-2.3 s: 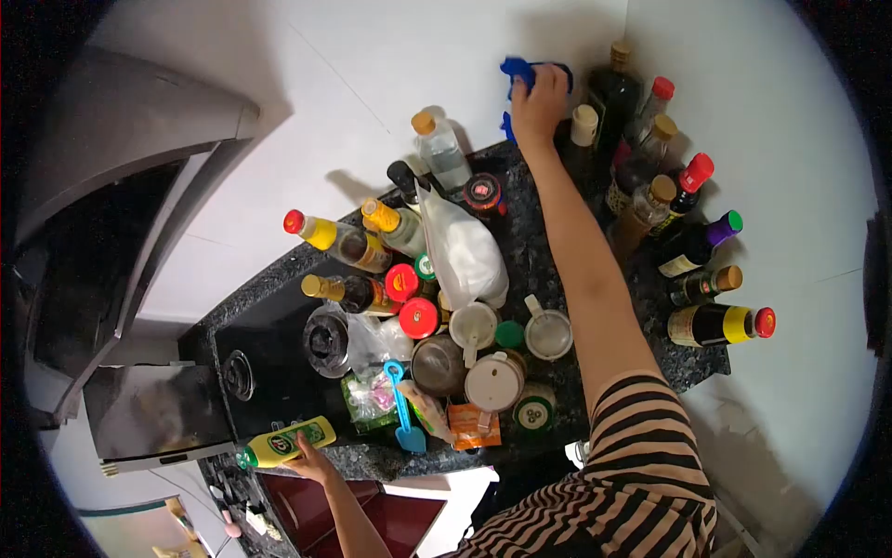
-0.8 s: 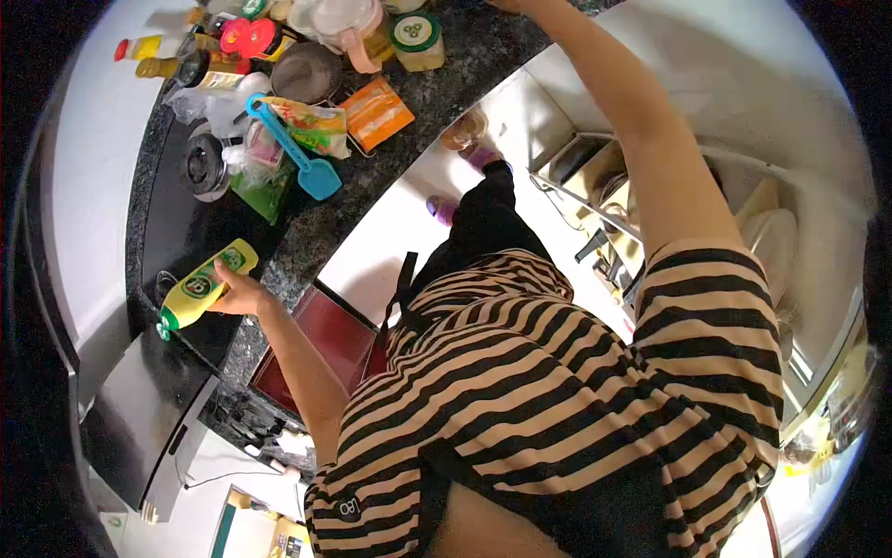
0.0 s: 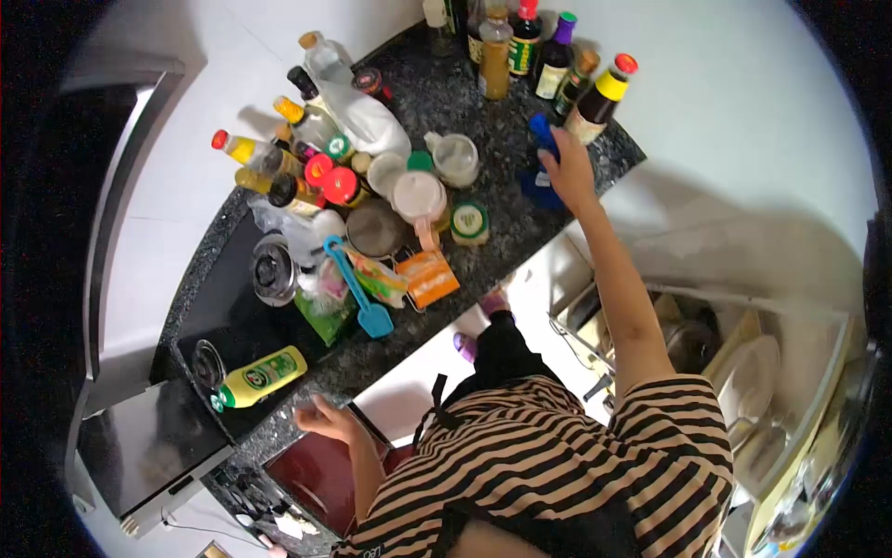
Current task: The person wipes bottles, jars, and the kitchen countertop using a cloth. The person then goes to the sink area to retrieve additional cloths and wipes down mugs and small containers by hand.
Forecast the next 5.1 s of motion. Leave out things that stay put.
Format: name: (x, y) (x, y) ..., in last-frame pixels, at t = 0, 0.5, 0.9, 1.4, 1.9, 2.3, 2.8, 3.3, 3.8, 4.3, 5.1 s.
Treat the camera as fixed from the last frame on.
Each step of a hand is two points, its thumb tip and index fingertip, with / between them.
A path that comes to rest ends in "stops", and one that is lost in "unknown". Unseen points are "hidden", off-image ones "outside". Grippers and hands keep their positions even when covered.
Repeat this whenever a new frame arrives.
blue cloth: (541, 156) (489, 113) (521, 111) (504, 126) (484, 130) (497, 121) (475, 121) (486, 128) (500, 138) (487, 141) (512, 143)
clear seasoning jar with white handle: (454, 159) (454, 159) (454, 159) (454, 159) (469, 150) (472, 157) (468, 156) (473, 156) (471, 156) (476, 149) (483, 140)
left hand: (316, 396)/(300, 403) (357, 294)/(333, 288) (396, 229)/(382, 217) (445, 153)/(450, 115) (469, 167)/(457, 132) (448, 165)/(445, 152) (447, 163)/(441, 154) (450, 167)/(446, 158) (455, 171)/(448, 162) (455, 172)/(449, 168) (467, 154)/(452, 153)
right hand: (544, 155)/(546, 135) (489, 133)/(477, 113) (509, 124)/(507, 105) (500, 141)/(489, 123) (500, 152)/(492, 133) (501, 142)/(499, 123) (487, 134)/(488, 121) (496, 137)/(501, 126) (494, 156)/(504, 144) (483, 163)/(489, 148) (515, 131)/(519, 129)

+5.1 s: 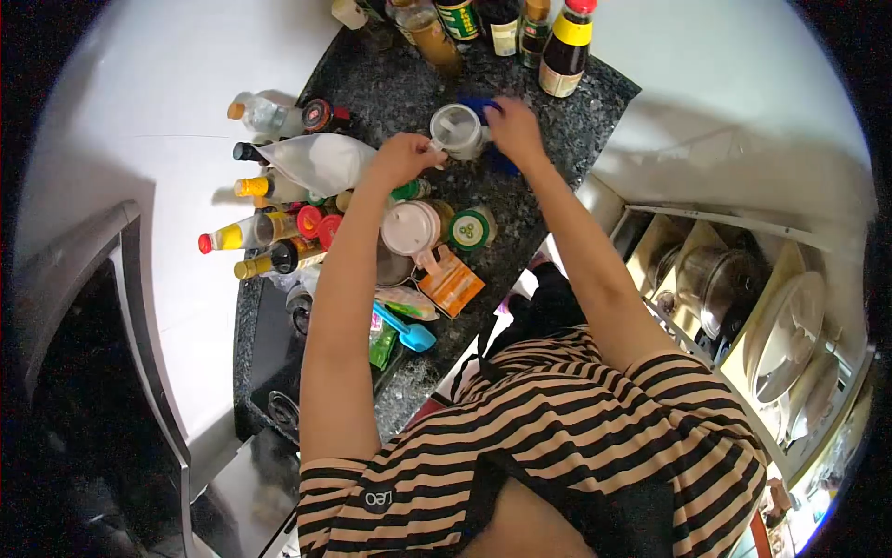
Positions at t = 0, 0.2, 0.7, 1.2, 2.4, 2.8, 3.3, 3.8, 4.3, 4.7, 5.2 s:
blue cloth: (488, 123) (496, 123) (490, 126) (504, 125) (493, 143) (492, 125) (492, 137) (505, 123) (511, 138) (518, 146) (515, 148)
clear seasoning jar with white handle: (457, 130) (461, 117) (463, 108) (468, 110) (472, 103) (474, 102) (474, 103) (477, 98) (477, 111) (486, 127) (486, 122)
left hand: (444, 156)/(429, 157) (454, 145)/(440, 146) (462, 143)/(457, 149) (462, 144)/(470, 144) (463, 112)/(463, 137) (463, 112)/(465, 134) (458, 113)/(457, 134) (485, 128)/(469, 129) (455, 135)/(447, 121) (454, 127)/(452, 119) (454, 117)/(455, 110)
right hand: (487, 109)/(491, 104) (496, 113)/(500, 104) (487, 153)/(490, 134) (484, 147)/(490, 140) (490, 136)/(500, 132) (481, 135)/(493, 130) (482, 149)/(494, 136) (515, 109)/(522, 99) (504, 93)/(500, 87) (482, 91)/(474, 92) (489, 97)/(485, 94)

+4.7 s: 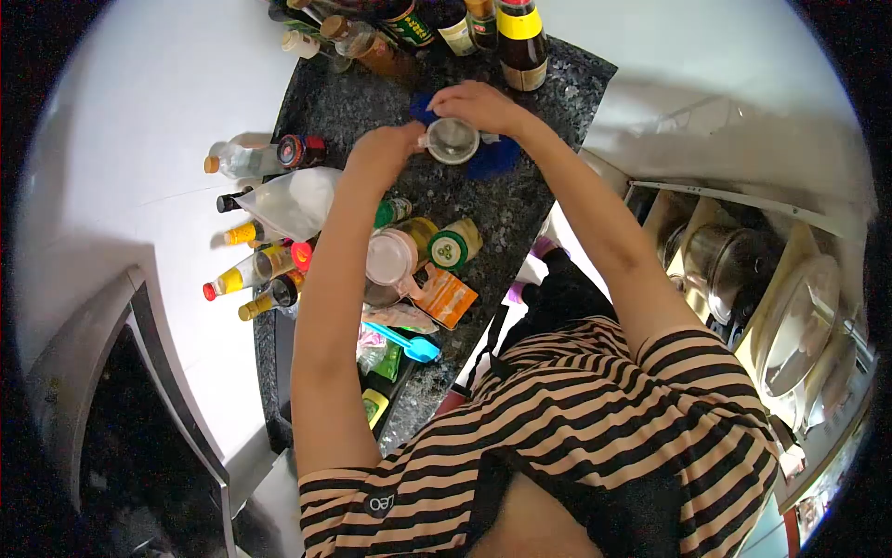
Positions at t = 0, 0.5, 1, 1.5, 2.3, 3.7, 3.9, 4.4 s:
blue cloth: (488, 153) (489, 153) (485, 136) (476, 149) (473, 153) (425, 163) (422, 138) (442, 134)
clear seasoning jar with white handle: (452, 139) (450, 135) (435, 110) (450, 96) (428, 114) (401, 129) (391, 134) (394, 135)
left hand: (419, 146)/(416, 137) (416, 136)/(417, 128) (401, 132)/(404, 125) (409, 125)/(420, 124) (448, 163)/(448, 170) (418, 132)/(371, 114) (415, 131)/(372, 124) (399, 119)/(365, 117)
right hand: (440, 104)/(434, 104) (453, 106)/(450, 101) (481, 84)/(461, 83) (488, 60)/(460, 61) (482, 76)/(448, 77) (427, 135)/(424, 112) (411, 159)/(421, 124) (438, 155)/(449, 141)

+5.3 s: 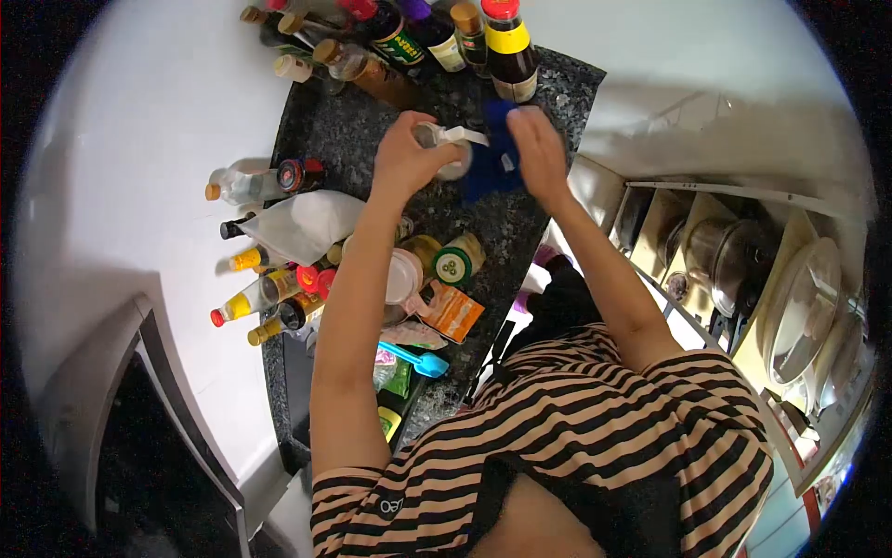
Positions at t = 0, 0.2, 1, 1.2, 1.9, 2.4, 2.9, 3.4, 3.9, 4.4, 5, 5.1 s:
blue cloth: (495, 156) (470, 140) (487, 162) (490, 167) (518, 177) (570, 93) (521, 168) (441, 172) (526, 149) (451, 190) (439, 273) (442, 270)
clear seasoning jar with white handle: (445, 151) (440, 145) (449, 148) (450, 152) (420, 123) (454, 99) (464, 91) (455, 97) stops
left hand: (459, 155)/(430, 124) (458, 159)/(437, 124) (464, 159)/(443, 122) (466, 171)/(447, 130) (438, 134)/(403, 104) (468, 115)/(448, 78) (480, 107)/(453, 65) (434, 124)/(403, 85) (465, 353)/(447, 323) (491, 319)/(442, 294) (485, 270)/(436, 266) (485, 267)/(433, 267)
right hand: (508, 119)/(504, 119) (473, 147)/(469, 133) (489, 147)/(484, 140) (490, 135)/(486, 132) (505, 191)/(499, 164) (546, 99)/(544, 77) (502, 193)/(494, 163) (433, 176)/(417, 156) (507, 168)/(504, 140) (439, 181)/(427, 167) (443, 266)/(433, 255) (439, 257)/(431, 244)

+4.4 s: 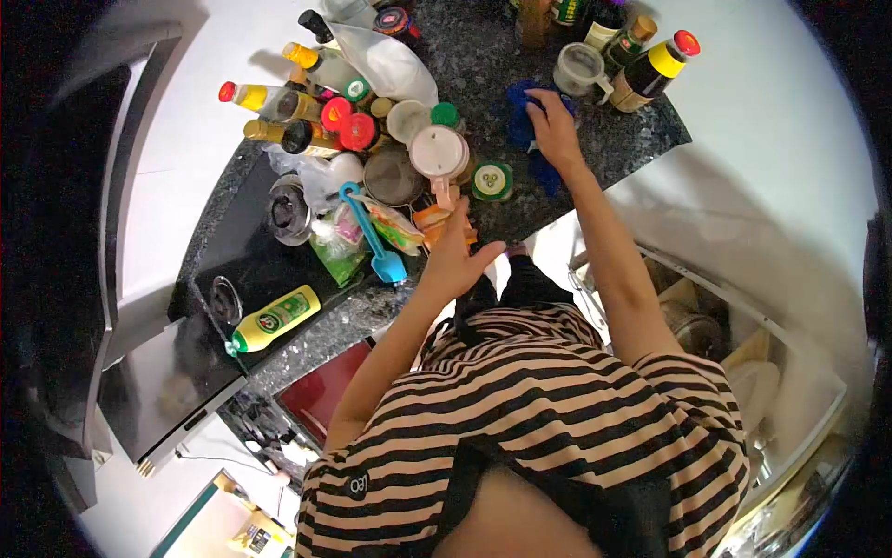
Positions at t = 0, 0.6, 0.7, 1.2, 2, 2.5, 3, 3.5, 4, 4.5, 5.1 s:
blue cloth: (530, 126) (483, 177) (487, 176) (513, 154) (568, 169) (577, 159) (579, 164) (644, 128) (518, 184) (512, 141) (454, 159)
jar with green and white lid: (491, 181) (497, 182) (499, 182) (504, 182) (539, 157) (545, 157) (566, 104) (591, 104) stops
oil jug with pink lid: (439, 152) (439, 152) (439, 152) (439, 152) (439, 152) (439, 152) (439, 152) (439, 152) (439, 152) (441, 148) (481, 165)
left hand: (500, 247)/(462, 201) (510, 206)/(471, 174) (512, 204)/(468, 174) (524, 204)/(488, 168) (558, 180)/(549, 129) (578, 175)/(540, 134) (589, 123)/(559, 87) (607, 123)/(585, 90) (598, 153)/(568, 104) (447, 193)/(424, 190) (484, 196)/(476, 181)
right hand: (526, 112)/(524, 95) (491, 174)/(490, 158) (492, 164)/(494, 149) (513, 150)/(518, 143) (576, 126)/(558, 123) (579, 143)/(561, 136) (626, 139)/(623, 142) (632, 134)/(655, 120) (517, 207)/(521, 174) (514, 133)/(521, 110) (455, 178)/(448, 151)

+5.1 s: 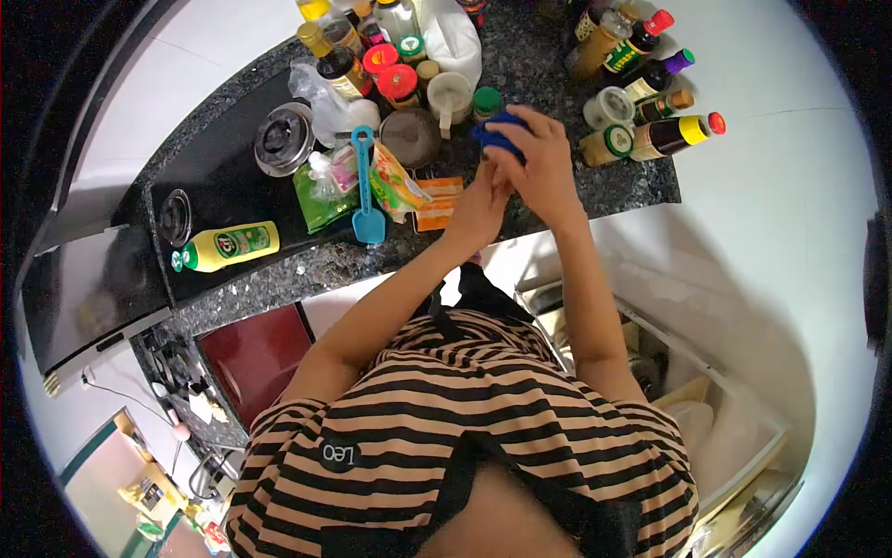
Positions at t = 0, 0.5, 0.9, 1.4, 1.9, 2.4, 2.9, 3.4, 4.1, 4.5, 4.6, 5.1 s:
blue cloth: (502, 135) (528, 138) (539, 167) (546, 157) (536, 167) (542, 184) (509, 196) (550, 166) (544, 199) (584, 135) stops
oil jug with pink lid: (502, 156) (512, 142) (517, 150) (520, 158) (514, 151) (520, 157) (538, 137) (574, 108) (587, 99) stops
left hand: (505, 182)/(498, 167) (505, 175)/(494, 173) (512, 180)/(491, 170) (520, 186)/(506, 166) (524, 181)/(514, 171) (527, 184)/(521, 194) (544, 150)/(541, 151) (575, 127)/(567, 133) (593, 120)/(575, 126) (594, 135)/(571, 120) (595, 134)/(570, 118) (588, 136)/(564, 127)
right hand: (495, 153)/(499, 126) (523, 105)/(525, 104) (560, 134)/(548, 125) (516, 119)/(500, 127) (539, 158)/(541, 139) (559, 162)/(550, 149) (562, 157)/(544, 140) (561, 145)/(551, 137) (551, 143)/(552, 146) (585, 140)/(578, 147) (581, 144)/(577, 152) (579, 141)/(577, 138)

